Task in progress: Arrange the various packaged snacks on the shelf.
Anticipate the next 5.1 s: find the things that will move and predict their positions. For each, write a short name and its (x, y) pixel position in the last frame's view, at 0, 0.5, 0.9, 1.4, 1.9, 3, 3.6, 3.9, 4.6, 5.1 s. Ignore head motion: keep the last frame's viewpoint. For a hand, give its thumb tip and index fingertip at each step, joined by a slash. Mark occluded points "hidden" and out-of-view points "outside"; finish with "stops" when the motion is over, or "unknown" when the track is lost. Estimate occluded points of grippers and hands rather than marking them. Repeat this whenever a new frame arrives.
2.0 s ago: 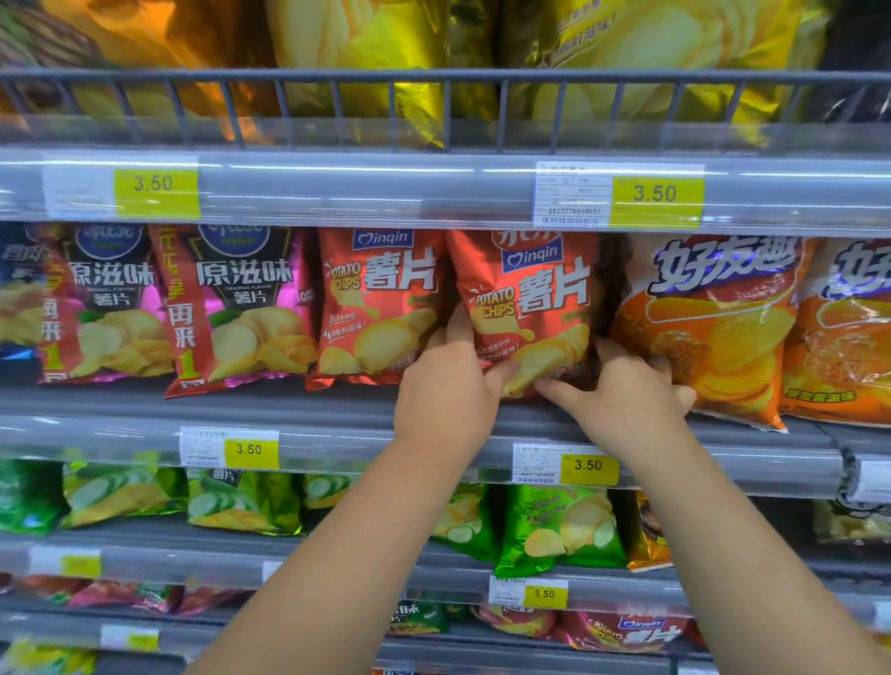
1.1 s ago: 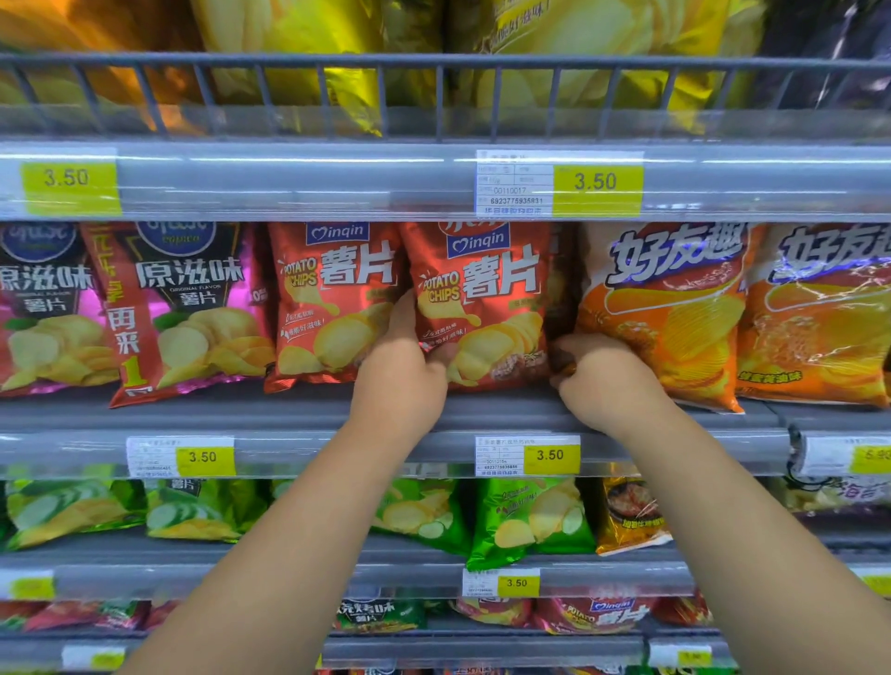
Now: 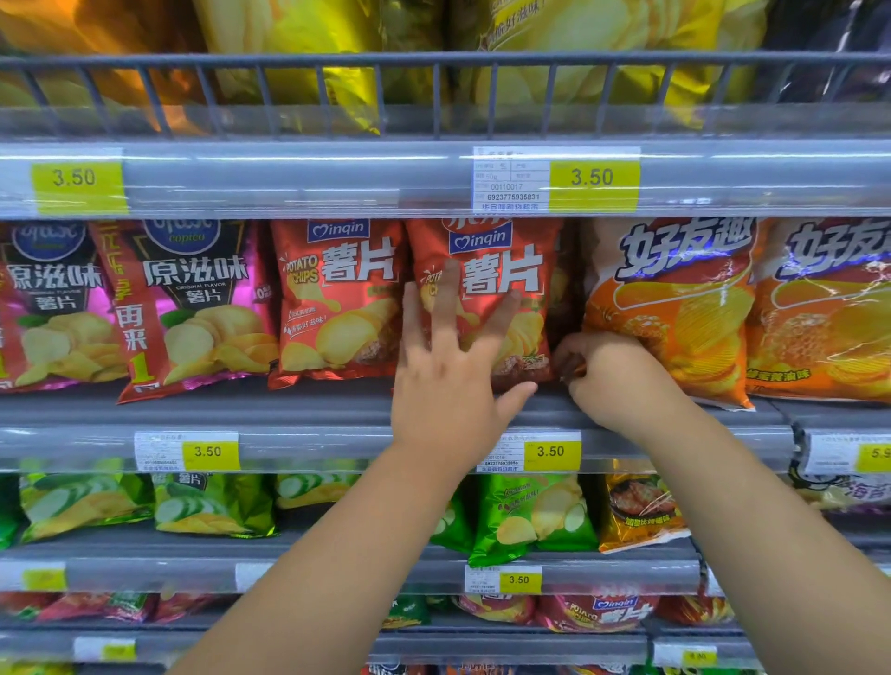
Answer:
red Qinqin potato chip bag: (484, 296) (489, 297) (488, 293) (466, 308) stops
orange ridged potato chip bag: (674, 303) (674, 303) (674, 303) (678, 302) (645, 301) (632, 299) (611, 314) stops
orange ridged potato chip bag: (824, 309) (824, 309) (824, 309) (824, 309) (824, 309) (824, 309) (816, 305) (803, 302) (814, 307) (809, 314)
left hand: (524, 381)/(509, 288) (513, 373)/(502, 274) (516, 375)/(504, 297) (681, 362)/(612, 283) (666, 345)/(584, 277) (646, 353)/(616, 272) (837, 366)/(781, 281) (824, 336)/(729, 263) (802, 334)/(796, 264) outside
right hand: (576, 370)/(547, 364) (549, 351)/(544, 323) (541, 344)/(548, 321) (693, 346)/(776, 297) (693, 350)/(749, 262) (684, 358)/(692, 282) (833, 372)/(872, 296) (837, 365)/(863, 288) (846, 366)/(875, 268) outside

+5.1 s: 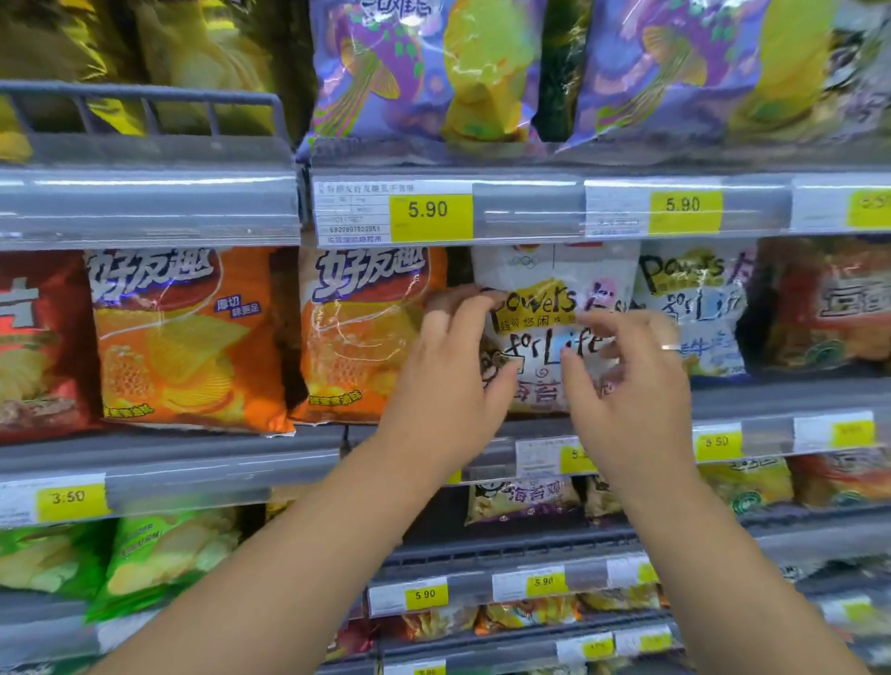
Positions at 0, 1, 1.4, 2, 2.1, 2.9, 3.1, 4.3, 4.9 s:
white Powers Easy for Life bag with purple lettering: (550, 323) (527, 322) (528, 322) (510, 329) stops
white Powers Easy for Life bag with blue lettering: (693, 306) (693, 306) (693, 306) (693, 306) (698, 303) (662, 313) (661, 314) (643, 319) (606, 324)
left hand: (521, 356)/(500, 287) (496, 325)/(460, 287) (528, 370)/(527, 318) (724, 388)/(693, 326) (729, 359)/(672, 316) (686, 310)/(644, 293) (680, 314)/(623, 280) (758, 356)/(715, 304) outside
right hand: (566, 346)/(582, 310) (572, 345)/(600, 278) (574, 359)/(606, 293) (720, 352)/(742, 323) (732, 344)/(760, 315) (712, 310)/(699, 305) (706, 337)/(709, 308) (754, 299)/(749, 265) outside

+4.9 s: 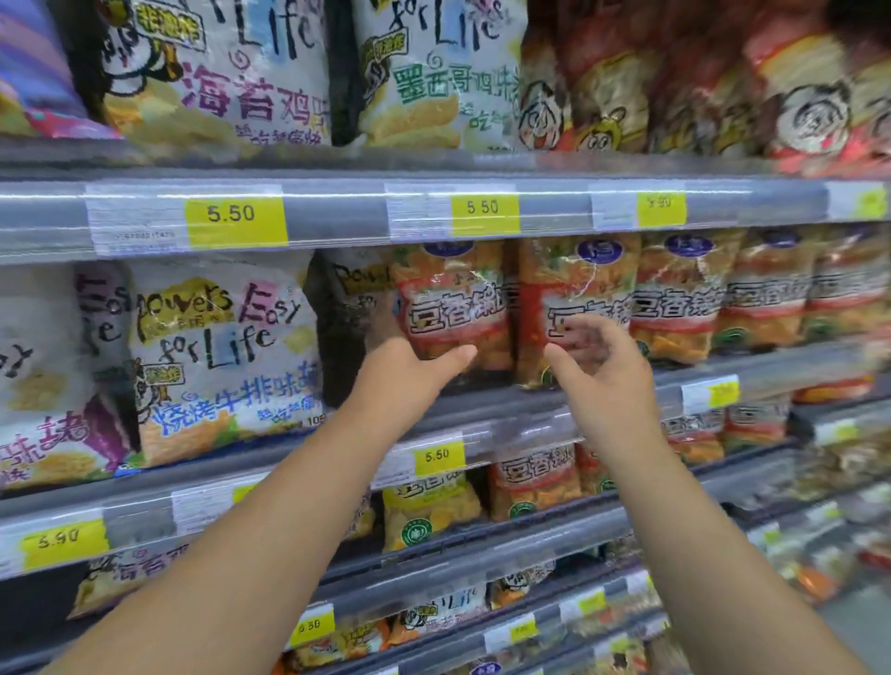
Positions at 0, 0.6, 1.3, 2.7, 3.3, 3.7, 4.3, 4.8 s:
orange and red rice cracker bag: (451, 306) (419, 317) (421, 320) (447, 317) stops
left hand: (474, 343)/(445, 332) (440, 339)/(396, 305) (429, 338)/(392, 303) (439, 327)/(398, 290) (612, 349)/(598, 315) (639, 359)/(637, 312) (715, 340)/(680, 283) (713, 330)/(684, 271)
right hand: (550, 340)/(564, 316) (543, 341)/(604, 273) (544, 336)/(607, 272) (566, 334)/(629, 275) (661, 327)/(692, 292) (676, 321)/(716, 265) (775, 303)/(789, 272) (745, 316)/(787, 264)

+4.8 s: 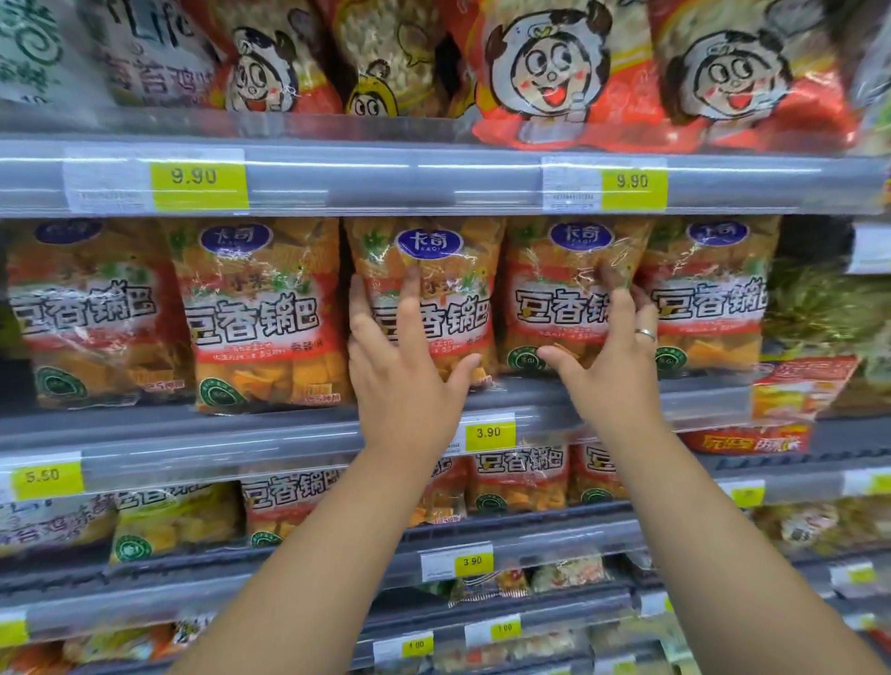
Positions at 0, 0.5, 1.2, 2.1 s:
left hand: (477, 356)/(411, 277) (611, 342)/(569, 282) (638, 316)/(561, 254) (596, 363)/(583, 329)
right hand: (541, 340)/(608, 274) (681, 335)/(718, 287) (667, 341)/(732, 257) (680, 350)/(706, 313)

